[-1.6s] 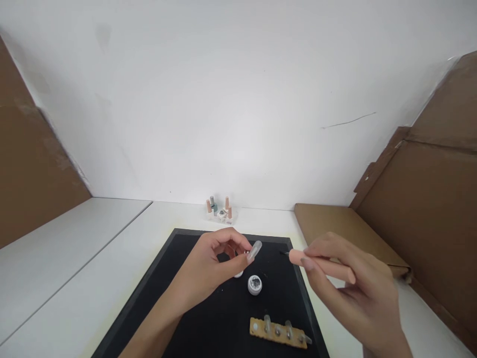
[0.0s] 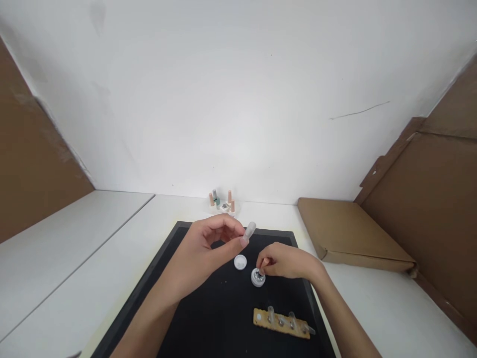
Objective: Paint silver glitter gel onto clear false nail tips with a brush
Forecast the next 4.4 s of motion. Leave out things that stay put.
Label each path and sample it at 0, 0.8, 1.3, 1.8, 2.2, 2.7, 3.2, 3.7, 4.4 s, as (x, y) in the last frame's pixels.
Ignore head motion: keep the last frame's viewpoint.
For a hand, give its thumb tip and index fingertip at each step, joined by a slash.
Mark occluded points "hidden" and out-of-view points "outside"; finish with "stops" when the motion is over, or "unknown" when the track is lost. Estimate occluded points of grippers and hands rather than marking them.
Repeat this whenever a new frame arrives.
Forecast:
peach-handled nail brush: (265, 263) (266, 263) (266, 263) (296, 237) (290, 259) (288, 258) (280, 259) (292, 262) (275, 261)
clear false nail tip on a small stand: (250, 231) (251, 230) (250, 230) (242, 237) (240, 240) (240, 239) (240, 237) stops
left hand: (247, 236)/(242, 243) (249, 235)/(244, 242) (248, 235)/(243, 241) (239, 241)/(236, 249) (235, 247)/(234, 255) (233, 243)/(235, 250) (235, 244)/(235, 250) (234, 239)/(233, 247) (232, 238)/(230, 245)

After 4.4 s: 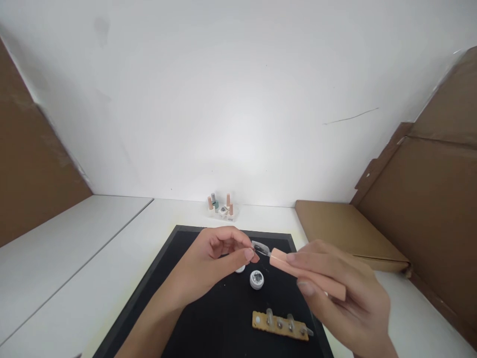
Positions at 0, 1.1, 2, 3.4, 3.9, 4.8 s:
peach-handled nail brush: (303, 271) (311, 270) (313, 274) (309, 275) (309, 274) (314, 280)
right hand: (301, 272)/(287, 268) (305, 263)/(292, 270) (306, 266)/(293, 269) (304, 267)/(289, 272) (305, 268)/(291, 270) (309, 267)/(297, 278)

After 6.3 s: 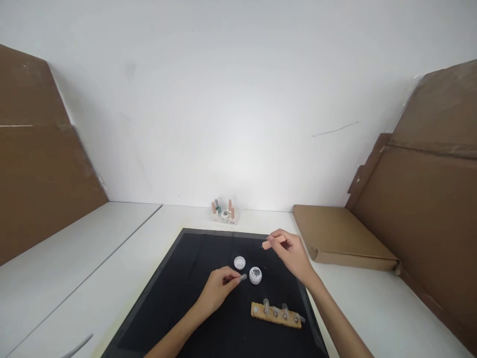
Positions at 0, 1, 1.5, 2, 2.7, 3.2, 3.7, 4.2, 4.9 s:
peach-handled nail brush: (272, 243) (275, 253) (277, 252) (278, 250) (304, 224) (287, 231) (288, 235) (289, 239) (295, 238)
small white jar of silver glitter gel: (256, 275) (256, 275) (256, 275) (256, 274) (254, 231) (258, 240) (253, 242) (256, 246) (258, 251)
left hand: (242, 278)/(244, 282) (243, 289)/(250, 289) (240, 264)/(247, 256) (255, 284)/(263, 258) (257, 235)/(255, 220) (254, 238)/(255, 224) (245, 232)/(258, 225) (246, 224)/(264, 229) (247, 226)/(264, 231)
right hand: (266, 235)/(263, 231) (269, 247)/(266, 242) (271, 246)/(269, 242) (272, 244)/(270, 240) (305, 216)/(294, 222) (284, 225)/(278, 230) (286, 236)/(277, 230) (286, 240)/(278, 235) (292, 238)/(284, 232)

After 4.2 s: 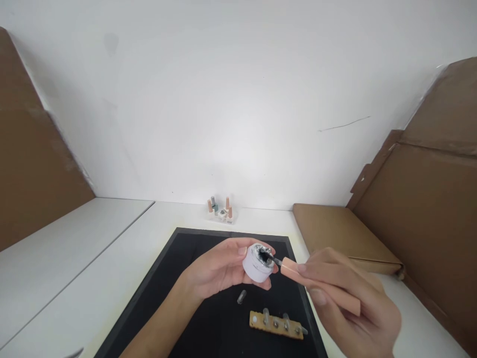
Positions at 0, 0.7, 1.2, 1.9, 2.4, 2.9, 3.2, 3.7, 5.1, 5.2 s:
peach-handled nail brush: (315, 283) (319, 277) (346, 307) (305, 297) (294, 265) (290, 264) (290, 265) (291, 266) (309, 294) (305, 292)
small white jar of silver glitter gel: (259, 263) (261, 270) (255, 260) (258, 256) (260, 254) (260, 257) (260, 259) (261, 261) (255, 252) (256, 252)
left hand: (250, 250)/(273, 255) (252, 254)/(274, 257) (246, 245)/(261, 248) (257, 238)/(271, 255) (258, 239)/(271, 245) (260, 245)/(271, 247) (260, 243)/(272, 249) (257, 241)/(273, 250) (247, 258)/(248, 242) (248, 260)/(248, 243)
right hand: (307, 280)/(298, 277) (313, 273)/(305, 268) (344, 307)/(322, 292) (300, 295)/(282, 285) (289, 264)/(277, 260) (285, 262)/(273, 259) (285, 262)/(274, 263) (286, 263)/(278, 266) (303, 289)/(288, 288) (303, 287)/(287, 289)

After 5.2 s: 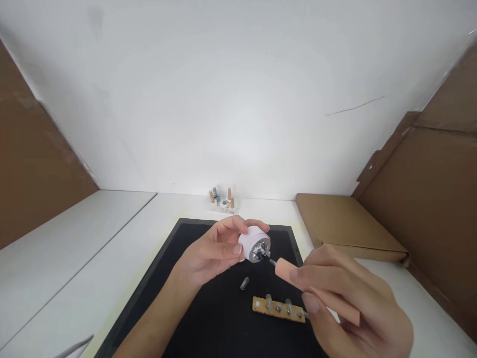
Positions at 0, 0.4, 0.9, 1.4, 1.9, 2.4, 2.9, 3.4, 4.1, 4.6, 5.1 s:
peach-handled nail brush: (311, 288) (301, 285) (299, 270) (296, 255) (297, 270) (293, 267) (290, 258) (297, 262) (289, 272) (285, 256) (284, 251)
left hand: (246, 252)/(247, 234) (253, 258)/(251, 239) (254, 260)/(253, 244) (251, 261)/(249, 246) (251, 250)/(253, 230) (256, 251)/(259, 232) (254, 252)/(257, 234) (248, 248)/(253, 233) (254, 237)/(262, 229) (255, 237)/(264, 230) (253, 232)/(263, 226)
right hand: (309, 282)/(290, 285) (300, 276)/(281, 280) (296, 265)/(278, 269) (291, 245)/(282, 258) (296, 263)/(278, 267) (292, 263)/(272, 264) (284, 254)/(272, 264) (289, 254)/(282, 262) (285, 269)/(269, 271) (279, 248)/(271, 258) (281, 242)/(270, 253)

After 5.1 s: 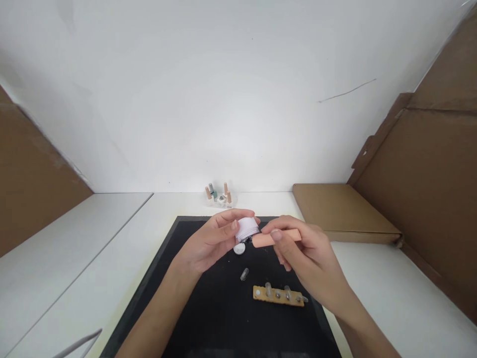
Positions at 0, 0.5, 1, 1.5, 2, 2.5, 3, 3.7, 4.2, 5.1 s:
peach-handled nail brush: (274, 238) (274, 236) (275, 232) (276, 231) (281, 229) (287, 227) (302, 219) (301, 220) (300, 222) (308, 247)
small white jar of silver glitter gel: (247, 230) (247, 230) (246, 228) (246, 226) (242, 225) (233, 213) (233, 230) (227, 271) stops
left hand: (242, 221)/(253, 215) (242, 222)/(252, 216) (240, 221)/(251, 214) (238, 219)/(250, 211) (232, 219)/(241, 206) (223, 205)/(231, 201) (232, 230)/(234, 225) (224, 283)/(229, 254) (220, 286)/(223, 282) (242, 291)/(245, 281)
right hand: (270, 229)/(260, 241) (271, 222)/(263, 238) (276, 214)/(264, 232) (280, 212)/(265, 231) (290, 213)/(270, 226) (304, 208)/(281, 221) (312, 202)/(292, 215) (309, 205)/(291, 216) (307, 206)/(289, 217) (313, 228)/(291, 241)

